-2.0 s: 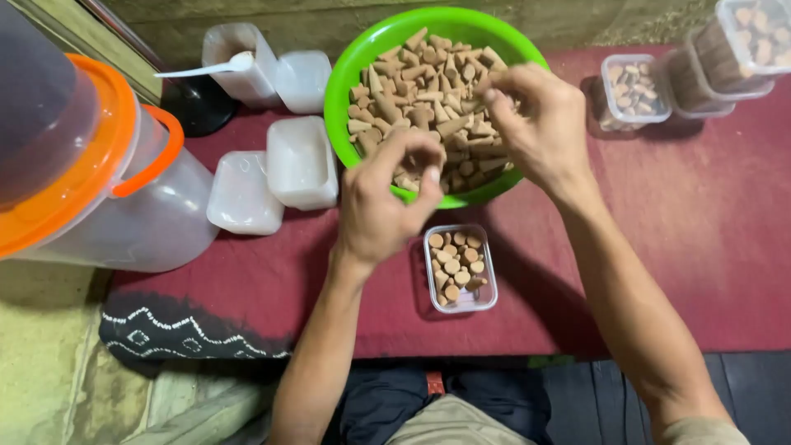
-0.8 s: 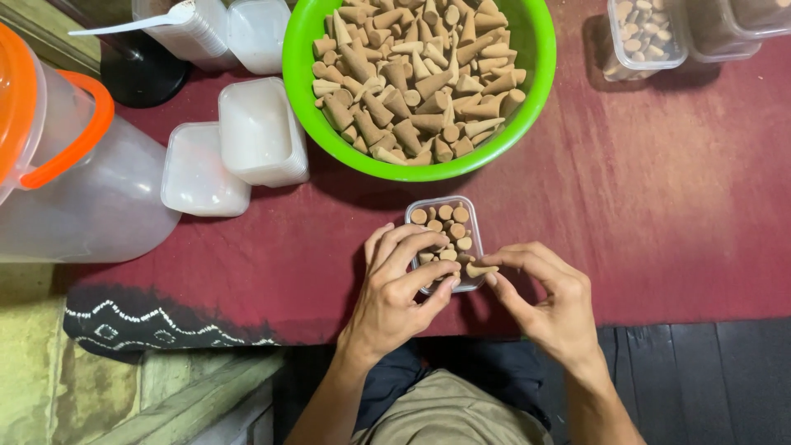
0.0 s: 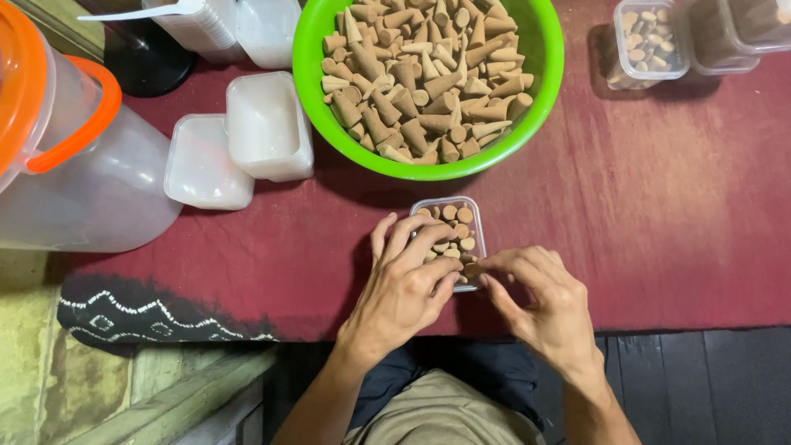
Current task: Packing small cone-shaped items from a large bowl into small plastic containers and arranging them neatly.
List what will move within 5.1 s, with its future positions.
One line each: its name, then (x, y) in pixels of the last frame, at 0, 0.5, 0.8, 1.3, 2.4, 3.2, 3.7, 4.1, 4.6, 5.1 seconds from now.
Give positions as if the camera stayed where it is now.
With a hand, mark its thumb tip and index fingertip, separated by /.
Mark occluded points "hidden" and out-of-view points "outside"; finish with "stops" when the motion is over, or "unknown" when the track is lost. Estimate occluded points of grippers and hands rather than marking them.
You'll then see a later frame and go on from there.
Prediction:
left hand: (455, 273)/(456, 269) (470, 282)/(473, 265) (465, 275)/(471, 267) (473, 273)/(472, 273) (440, 287)/(438, 273) (460, 301)/(449, 274) (463, 307)/(451, 276) (470, 311)/(453, 271) (464, 310)/(453, 268) (468, 311)/(453, 275)
right hand: (482, 278)/(481, 269) (494, 286)/(494, 277) (477, 279)/(477, 272) (494, 272)/(486, 265) (464, 299)/(471, 283) (459, 298)/(458, 265) (462, 297)/(459, 265) (466, 296)/(466, 269) (462, 297)/(462, 265) (468, 277)/(471, 261)

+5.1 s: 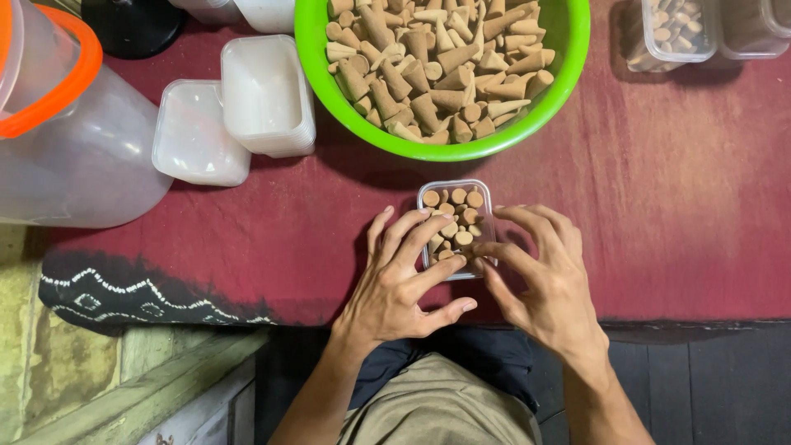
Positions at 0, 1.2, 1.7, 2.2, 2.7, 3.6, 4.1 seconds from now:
left hand: (476, 301)/(461, 263) (463, 282)/(454, 255) (462, 281)/(449, 257) (457, 274)/(442, 255) (457, 280)/(445, 257) (459, 281)/(447, 256) (465, 286)/(451, 225)
right hand: (478, 265)/(481, 249) (468, 259)/(482, 248) (477, 271)/(484, 264) (465, 276)/(456, 261) (464, 265)/(463, 246) (477, 254)/(485, 242) (488, 249)/(490, 200)

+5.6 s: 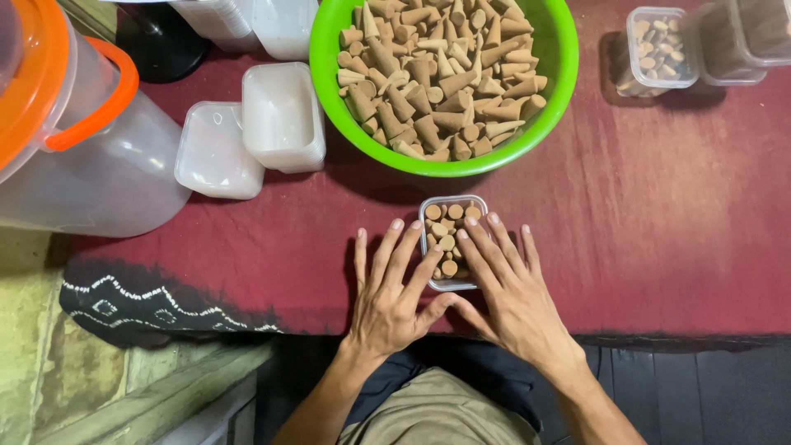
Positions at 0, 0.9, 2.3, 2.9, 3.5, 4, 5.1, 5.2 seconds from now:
left hand: (457, 302)/(441, 246) (464, 295)/(438, 242) (468, 299)/(446, 234) (470, 302)/(448, 240) (469, 289)/(445, 237) (475, 297)/(450, 233) (462, 302)/(451, 250) (463, 300)/(451, 264)
right hand: (444, 297)/(457, 231) (455, 297)/(445, 243) (456, 289)/(455, 234) (464, 289)/(469, 239) (471, 287)/(478, 224) (459, 293)/(468, 218) (467, 296)/(472, 252) (466, 303)/(472, 258)

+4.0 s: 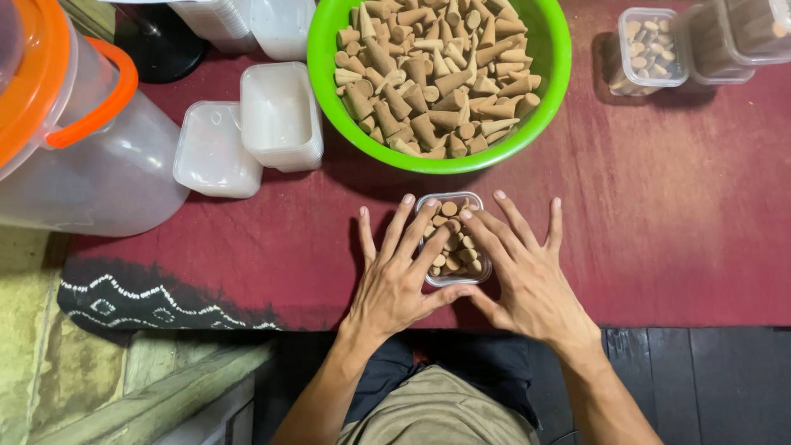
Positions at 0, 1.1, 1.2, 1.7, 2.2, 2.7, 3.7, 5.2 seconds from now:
left hand: (473, 293)/(448, 231) (460, 297)/(448, 247) (460, 297)/(449, 261) (460, 291)/(444, 263) (455, 295)/(443, 263) (439, 289)/(445, 268) (442, 285)/(445, 267) (456, 270)/(450, 218)
right hand: (457, 289)/(465, 215) (464, 292)/(469, 249) (464, 299)/(470, 255) (474, 298)/(468, 260) (466, 306)/(465, 266) (458, 297)/(456, 265) (465, 298)/(461, 258) (458, 292)/(463, 229)

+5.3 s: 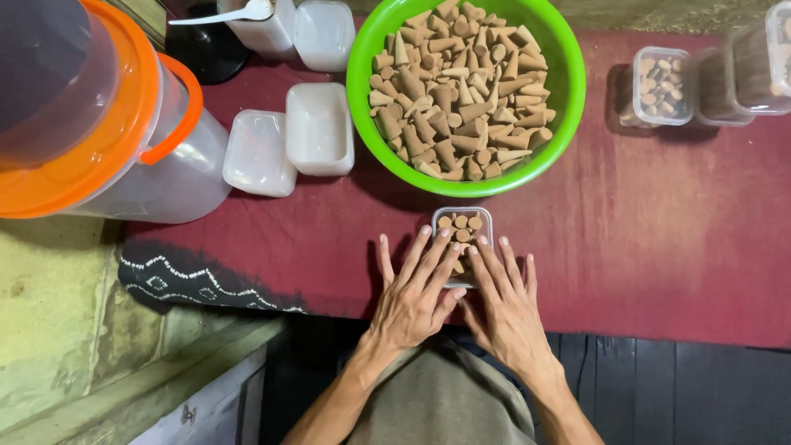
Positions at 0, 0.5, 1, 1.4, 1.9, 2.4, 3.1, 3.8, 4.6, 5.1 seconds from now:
left hand: (464, 289)/(461, 245) (457, 292)/(458, 263) (456, 300)/(451, 258) (460, 285)/(454, 239) (464, 299)/(452, 243) (474, 322)/(460, 248) (341, 250)/(338, 215) (248, 206)/(224, 177) (242, 202)/(226, 176) (230, 200)/(214, 175)
right hand: (461, 300)/(470, 250) (461, 306)/(477, 256) (454, 310)/(465, 256) (446, 295)/(458, 237) (447, 301)/(469, 241) (440, 302)/(458, 238) (439, 294)/(438, 247) (266, 226)/(275, 170) (262, 219)/(275, 168) (256, 224)/(272, 170)

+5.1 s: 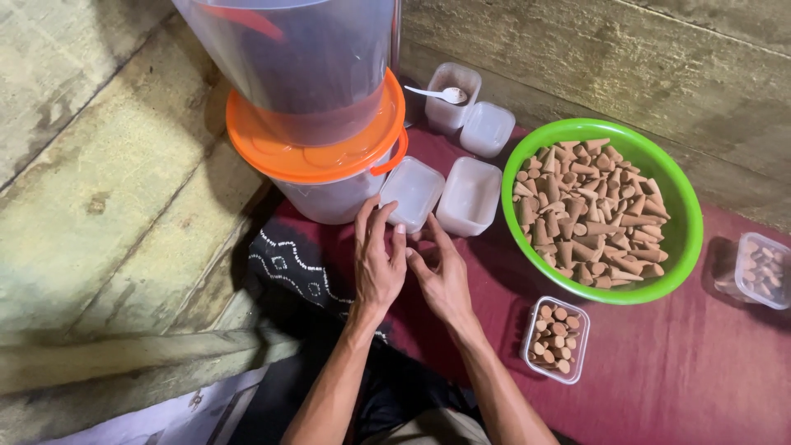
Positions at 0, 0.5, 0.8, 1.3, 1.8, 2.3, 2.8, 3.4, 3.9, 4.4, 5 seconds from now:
clear plastic lid: (410, 193) (412, 193) (411, 195) (411, 196) (412, 194) (412, 193) (413, 192) (412, 212) (506, 328) (586, 359) (570, 339)
left hand: (399, 226)/(395, 203) (400, 229)/(391, 214) (393, 228)/(378, 202) (387, 224)/(375, 201) (392, 227)/(379, 199) (392, 226)/(383, 198) (389, 224)/(383, 199) (387, 232)/(381, 223) (484, 317)/(489, 309) (555, 319)/(572, 307) (563, 303)/(568, 296)
right hand: (406, 252)/(429, 215) (409, 252)/(422, 216) (407, 254)/(429, 218) (408, 250)/(429, 214) (408, 254)/(431, 213) (412, 253)/(437, 212) (413, 253)/(438, 210) (434, 249)/(440, 224) (538, 334)/(530, 323) (609, 354)/(611, 335) (598, 319)/(606, 311)

